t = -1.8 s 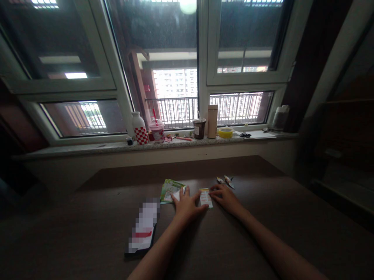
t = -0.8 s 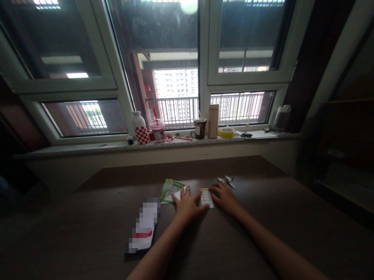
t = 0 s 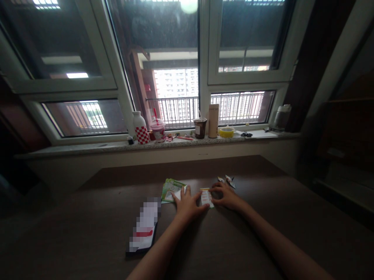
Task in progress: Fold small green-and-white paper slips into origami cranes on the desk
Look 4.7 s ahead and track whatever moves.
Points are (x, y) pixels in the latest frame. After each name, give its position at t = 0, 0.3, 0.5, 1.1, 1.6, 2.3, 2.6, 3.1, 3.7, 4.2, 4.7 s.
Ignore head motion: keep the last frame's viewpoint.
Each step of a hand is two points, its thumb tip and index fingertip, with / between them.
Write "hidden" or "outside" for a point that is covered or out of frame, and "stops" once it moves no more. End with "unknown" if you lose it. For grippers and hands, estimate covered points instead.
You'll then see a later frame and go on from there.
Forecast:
right hand: (211, 201)/(209, 192) (213, 207)/(209, 191) (214, 208)/(208, 191) (213, 197)/(211, 198) (212, 196)/(210, 195) (211, 191)/(208, 188) (211, 191)/(208, 187) (211, 192)/(208, 190) (211, 198)/(208, 191) (213, 206)/(208, 192) (213, 207)/(209, 188)

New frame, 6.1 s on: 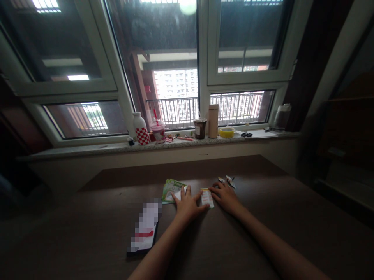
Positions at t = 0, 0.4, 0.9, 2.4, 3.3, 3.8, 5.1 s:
left hand: (210, 206)/(202, 192) (209, 205)/(202, 191) (209, 205)/(202, 191) (208, 202)/(201, 191) (206, 201)/(204, 197) (205, 197)/(202, 198) (197, 193)/(200, 195)
right hand: (212, 193)/(208, 189) (212, 193)/(209, 188) (211, 195)/(208, 190) (214, 204)/(207, 201) (210, 203)/(207, 199) (211, 203)/(207, 198) (212, 197)/(210, 195)

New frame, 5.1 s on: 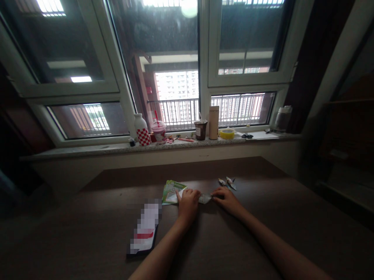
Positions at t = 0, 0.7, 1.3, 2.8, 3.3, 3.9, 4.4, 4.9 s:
left hand: (198, 194)/(201, 197) (194, 197)/(199, 187) (198, 199)/(203, 198) (205, 210)/(206, 200) (202, 203)/(203, 198) (199, 199)/(203, 195) (202, 203)/(204, 200) (203, 203)/(205, 198)
right hand: (213, 199)/(210, 197) (210, 201)/(208, 203) (214, 201)/(206, 199) (212, 210)/(207, 200) (213, 200)/(211, 202) (213, 198)/(208, 198) (213, 200)/(209, 198) (212, 202)/(207, 202)

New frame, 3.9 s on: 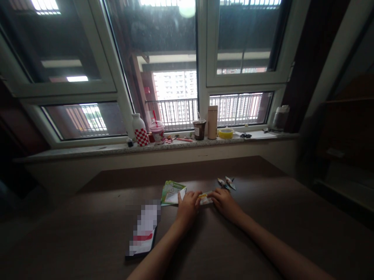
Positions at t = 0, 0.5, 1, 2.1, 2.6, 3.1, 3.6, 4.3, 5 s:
left hand: (199, 199)/(202, 195) (202, 203)/(204, 200) (203, 203)/(205, 198) (204, 206)/(206, 207) (202, 206)/(204, 203) (202, 206)/(204, 202) (203, 205)/(204, 199) (203, 205)/(204, 200) (201, 201)/(203, 195)

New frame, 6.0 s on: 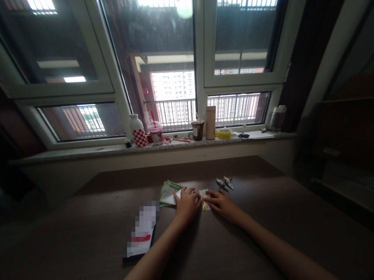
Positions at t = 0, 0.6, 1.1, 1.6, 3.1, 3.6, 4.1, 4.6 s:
right hand: (210, 204)/(202, 200) (209, 205)/(202, 199) (210, 195)/(207, 195) (209, 194)/(207, 194) (211, 203)/(206, 200) (210, 204)/(206, 199) (210, 197)/(207, 197) (212, 203)/(207, 198)

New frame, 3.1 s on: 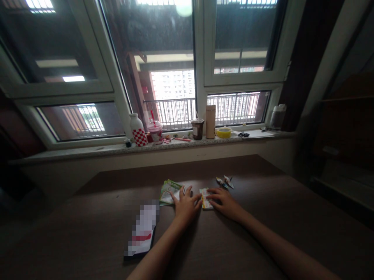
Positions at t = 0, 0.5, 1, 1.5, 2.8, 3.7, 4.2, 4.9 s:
right hand: (211, 202)/(206, 199) (211, 203)/(206, 198) (211, 196)/(207, 196) (212, 202)/(208, 197) (213, 201)/(210, 199) (211, 195)/(206, 191) (211, 194)/(207, 189) (209, 194)/(209, 195)

